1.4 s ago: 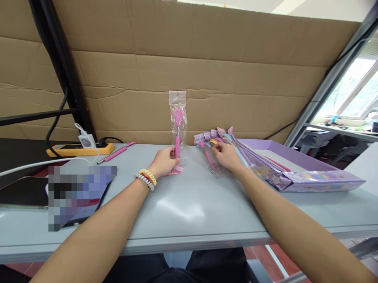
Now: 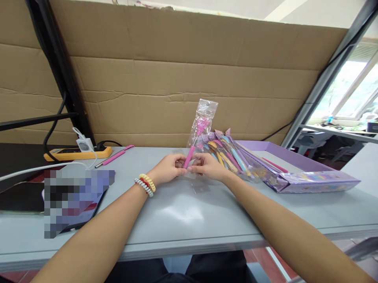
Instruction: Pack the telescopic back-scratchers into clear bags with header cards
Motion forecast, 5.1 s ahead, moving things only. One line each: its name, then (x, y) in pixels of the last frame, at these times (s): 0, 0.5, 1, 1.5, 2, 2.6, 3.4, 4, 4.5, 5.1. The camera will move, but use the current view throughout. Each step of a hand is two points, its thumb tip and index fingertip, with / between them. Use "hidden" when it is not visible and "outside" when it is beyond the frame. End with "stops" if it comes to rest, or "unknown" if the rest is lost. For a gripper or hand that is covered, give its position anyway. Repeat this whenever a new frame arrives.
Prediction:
pink back-scratcher in clear bag: (198, 134) (163, 121) (177, 123) (180, 125) (185, 129) (187, 130) (191, 135) (194, 143) stops
pink header card: (175, 171) (175, 171) (180, 178) (182, 182) (185, 188) (186, 181) (209, 142) (220, 140) (225, 132) (222, 133)
left hand: (189, 171)/(192, 163) (163, 152)/(164, 146) (166, 154)/(168, 148) (166, 155)/(169, 148) (166, 157)/(171, 151) (166, 158)/(171, 152) (166, 159)/(173, 152) stops
right hand: (187, 169)/(185, 164) (178, 178)/(176, 174) (179, 178)/(180, 173) (181, 191)/(185, 181) (181, 190)/(187, 182) (183, 190)/(193, 183) (208, 146)/(213, 149) (218, 143)/(221, 146) (226, 136)/(229, 141) (222, 137)/(226, 141)

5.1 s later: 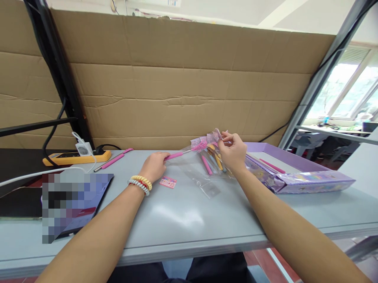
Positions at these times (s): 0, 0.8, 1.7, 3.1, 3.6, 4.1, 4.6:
pink back-scratcher in clear bag: (193, 148) (194, 147) (193, 147) (194, 151) (189, 131) (189, 135) (221, 122)
pink header card: (218, 135) (221, 136) (214, 138) (217, 141) (202, 109) (189, 105) (219, 92)
left hand: (162, 162)/(171, 157) (161, 163)/(170, 158) (162, 163)/(170, 158) (164, 162)/(174, 158) (172, 161)/(175, 156) (191, 170)/(189, 164) (184, 159)/(182, 156)
right hand: (219, 139)/(223, 143) (221, 139)/(229, 137) (219, 139)/(217, 137) (218, 136)/(218, 148) (207, 143)/(209, 144) (187, 169)/(188, 167) (220, 147)/(223, 148)

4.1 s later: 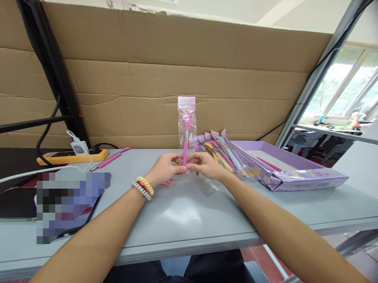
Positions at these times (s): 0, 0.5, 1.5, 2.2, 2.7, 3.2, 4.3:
pink back-scratcher in clear bag: (187, 134) (218, 120) (228, 154) (220, 154) (218, 152) stops
pink header card: (187, 103) (217, 90) (224, 135) (215, 136) (214, 136) (210, 136) (210, 135)
pink header card: (168, 183) (168, 183) (168, 183) (168, 183) (168, 183) (168, 183) (183, 172)
left hand: (188, 169)/(187, 162) (181, 158)/(180, 155) (172, 161)/(174, 160) (169, 162)/(171, 161) (171, 164)/(172, 164) (166, 162)/(169, 161) (183, 168)/(181, 168)
right hand: (185, 168)/(186, 166) (218, 145)/(221, 147) (226, 149)/(229, 146) (216, 154)/(218, 151) (213, 155)/(217, 149) (209, 146)/(209, 144) (186, 170)/(193, 173)

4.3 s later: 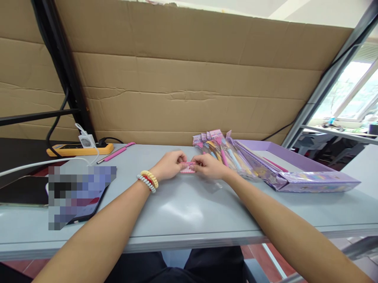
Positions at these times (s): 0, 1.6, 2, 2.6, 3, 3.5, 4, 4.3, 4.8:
pink claw on telescopic metal shaft: (120, 149) (141, 146) (187, 140) (221, 141) (220, 141) (216, 143) (215, 143) (211, 145) (191, 163)
pink back-scratcher handle: (115, 154) hidden (183, 151) (182, 150) (184, 152) (180, 153) (186, 154) (176, 152) (165, 155)
clear plastic bag: (210, 182) (196, 167) (209, 177) (205, 178) stops
pink header card: (187, 168) (187, 176) stops
left hand: (188, 165)/(186, 165) (142, 157)/(141, 156) (177, 154)/(175, 155) (182, 151)/(175, 161) (184, 153)/(181, 160) (181, 154)/(178, 160) (187, 153)/(181, 163) (183, 154)/(174, 160) (160, 157)/(160, 158)
right hand: (190, 167)/(197, 170) (190, 172)/(188, 167) (192, 156)/(193, 161) (229, 128)/(223, 140) (227, 128)/(220, 140) (218, 135)/(215, 141) (212, 134)/(209, 143) (208, 148)/(201, 145) (194, 164)/(192, 162)

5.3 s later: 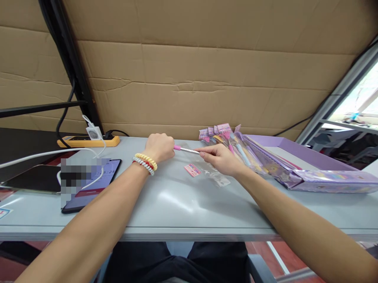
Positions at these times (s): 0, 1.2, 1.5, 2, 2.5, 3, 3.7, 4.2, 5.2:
pink claw on telescopic metal shaft: (195, 152) (194, 154) (195, 154) (199, 159) (216, 145) (239, 121) (208, 144) (202, 148) (211, 133)
pink back-scratcher handle: (177, 147) (183, 151) (185, 152) (181, 153) (189, 154) (228, 158) (233, 176) (232, 178) (227, 172)
clear plastic bag: (213, 173) (213, 173) (213, 173) (213, 173) (213, 173) (213, 173) (213, 173) (206, 168) (199, 153)
left hand: (168, 150)/(167, 150) (175, 155)/(172, 154) (176, 155)/(173, 153) (176, 153)/(175, 155) (189, 160)/(188, 153) (194, 164)/(195, 162) (195, 175)/(187, 169) (187, 162)/(186, 165) (172, 150)/(168, 148)
right hand: (199, 155)/(192, 154) (201, 158)/(187, 153) (201, 158)/(188, 154) (199, 168)/(186, 154) (205, 155)/(196, 144) (229, 125)/(231, 141) (204, 158)/(214, 159) (200, 169)/(213, 165) (207, 158)/(219, 153)

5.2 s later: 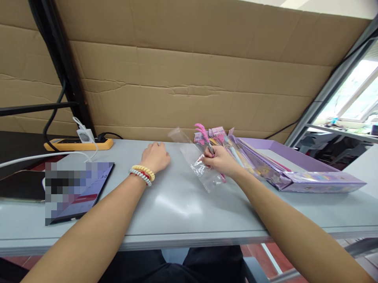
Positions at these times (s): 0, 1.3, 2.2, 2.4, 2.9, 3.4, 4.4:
pink claw on telescopic metal shaft: (206, 137) (213, 132) (204, 139) (203, 139) (207, 135) (203, 138) (175, 171)
pink back-scratcher handle: (221, 175) (216, 169) (216, 177) (216, 178) (215, 176) (217, 177) hidden
clear plastic bag: (194, 158) (184, 149) (177, 127) (180, 124) (176, 131) (170, 113) (171, 148)
left hand: (167, 153)/(163, 151) (170, 149)/(172, 151) (182, 142)/(185, 148) (184, 142)/(186, 149) (186, 156)/(183, 147) (188, 153)/(181, 143) (189, 156)/(183, 162)
right hand: (202, 161)/(214, 157) (214, 134)/(213, 151) (195, 165)/(209, 158) (195, 169)/(208, 159) (193, 161)/(209, 155) (196, 158)/(196, 156) (187, 174)/(183, 177)

